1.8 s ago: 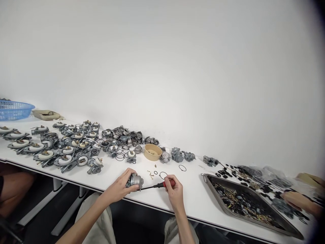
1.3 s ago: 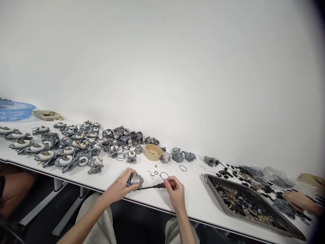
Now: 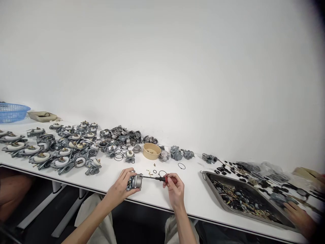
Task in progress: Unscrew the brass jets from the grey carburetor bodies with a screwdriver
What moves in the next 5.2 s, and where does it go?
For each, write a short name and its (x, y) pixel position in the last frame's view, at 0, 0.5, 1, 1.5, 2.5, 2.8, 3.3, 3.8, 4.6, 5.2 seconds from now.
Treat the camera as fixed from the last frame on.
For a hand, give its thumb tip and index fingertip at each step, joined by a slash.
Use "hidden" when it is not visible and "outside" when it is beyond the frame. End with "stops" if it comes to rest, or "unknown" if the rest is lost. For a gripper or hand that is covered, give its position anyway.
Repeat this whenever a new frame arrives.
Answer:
grey carburetor with domed cover: (135, 182) (134, 183) (135, 182) (134, 184) (134, 184) (133, 183) (133, 183) (132, 183) (132, 183) (129, 175)
red-handled screwdriver: (160, 179) (161, 178) (161, 179) (161, 180) (159, 180) (159, 180) (159, 179) (158, 180) (158, 181) (147, 176)
left hand: (137, 188)/(137, 175) (137, 188)/(137, 176) (137, 188)/(136, 176) (134, 188)/(138, 177) (133, 187)/(137, 177) (133, 187)/(137, 177) (133, 188)/(136, 177) (131, 187)/(136, 177) (131, 187)/(136, 176) (133, 179)/(130, 169)
right hand: (169, 178)/(168, 178) (169, 177)/(168, 177) (168, 177)/(166, 178) (168, 179)/(167, 178) (166, 178)/(165, 179) (166, 177)/(165, 180) (165, 178)/(164, 178) (164, 178)/(164, 180) (162, 180)/(161, 181) (149, 176)/(146, 172)

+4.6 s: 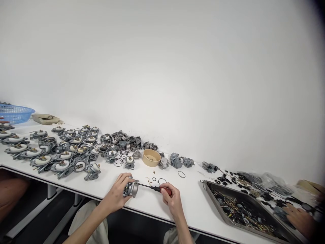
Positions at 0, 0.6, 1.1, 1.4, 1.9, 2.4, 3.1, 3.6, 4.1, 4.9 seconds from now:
grey carburetor with domed cover: (131, 190) (129, 181) (163, 178) (184, 174) (184, 173) (186, 175) (184, 175) (184, 173) (180, 172) (174, 171)
red-handled screwdriver: (157, 189) (146, 183) stops
grey carburetor body with white float: (92, 171) (92, 171) (92, 171) (92, 171) (92, 171) (94, 170) (108, 171) (124, 179) (130, 181) (130, 181)
left hand: (129, 194)/(135, 183) (132, 186)/(130, 175) (138, 195)/(140, 180) (137, 196)/(139, 195) (135, 195)/(138, 194) (101, 173)/(98, 164) (113, 176)/(109, 169) (128, 186)/(128, 170) (133, 191)/(134, 175) (134, 186)/(134, 176)
right hand: (161, 188)/(160, 188) (148, 183)/(146, 178) (161, 178)/(165, 170) (182, 172)/(184, 167) (181, 173)/(185, 167) (183, 172)/(189, 166) (181, 174)/(184, 167) (181, 167)/(183, 162) (163, 155)/(164, 154) (170, 149)/(170, 150)

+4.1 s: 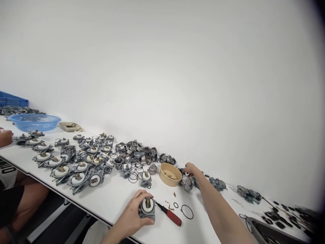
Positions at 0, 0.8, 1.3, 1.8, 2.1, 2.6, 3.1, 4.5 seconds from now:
grey metal float bowl cover: hidden (189, 167) (186, 164) (182, 164) (180, 164) (179, 163) (179, 165) (154, 197)
left hand: (151, 222)/(152, 199) (153, 216)/(152, 199) (152, 214)/(152, 200) (152, 214)/(152, 200) (152, 214)/(153, 200) (153, 214)/(153, 200) (153, 215)/(153, 199) (151, 221)/(147, 196)
right hand: (183, 171)/(184, 170) (191, 165)/(191, 165) (186, 162)/(186, 159) unknown

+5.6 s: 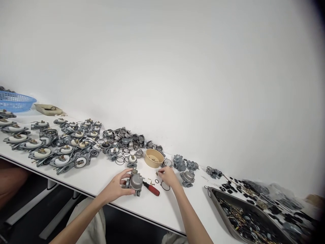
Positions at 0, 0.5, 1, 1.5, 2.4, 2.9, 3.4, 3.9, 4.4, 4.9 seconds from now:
small brass screw: (157, 173) (157, 173) (157, 173) (157, 173) (157, 173) (157, 173) (157, 174) (148, 176) hidden hidden
left hand: (135, 191)/(133, 169) (135, 190)/(133, 169) (133, 185)/(134, 170) (133, 185)/(136, 170) (133, 186)/(135, 170) (134, 192)/(133, 171) (132, 182)/(135, 170) (134, 193)/(135, 171) stops
right hand: (160, 173)/(158, 173) (160, 175)/(158, 175) (151, 176)/(148, 177) (145, 179)/(141, 180) (145, 182)/(141, 182) (164, 171)/(161, 171) (160, 175)/(156, 176) (153, 176)/(150, 180) (138, 187)/(129, 191) (137, 188)/(129, 190)

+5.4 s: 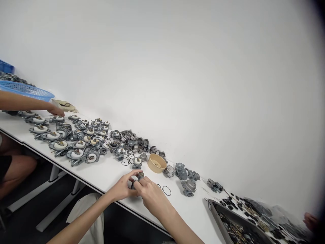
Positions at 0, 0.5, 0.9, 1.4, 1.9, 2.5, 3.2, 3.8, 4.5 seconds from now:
red-handled screwdriver: (159, 190) (159, 190) (159, 190) (159, 190) (159, 190) (156, 189) (170, 199) stops
grey carburetor body with white float: (135, 183) (136, 184) (140, 186) (140, 184) (140, 183) (139, 187) (138, 189) stops
grey metal float bowl cover: (140, 177) (142, 179) (143, 182) (143, 182) (142, 181) (142, 185) (143, 189) stops
left hand: (139, 193)/(142, 172) (139, 191)/(143, 169) (139, 183)/(143, 171) (142, 193)/(144, 175) (143, 191)/(142, 175) (139, 193)/(145, 175) (140, 195)/(142, 178) (139, 197)/(144, 179) (139, 198)/(145, 181)
right hand: (144, 189)/(134, 187) (143, 194)/(136, 192) (150, 189)/(148, 177) (149, 192)/(147, 187) (147, 191)/(145, 186) (157, 193)/(156, 186) (174, 200)/(173, 197) stops

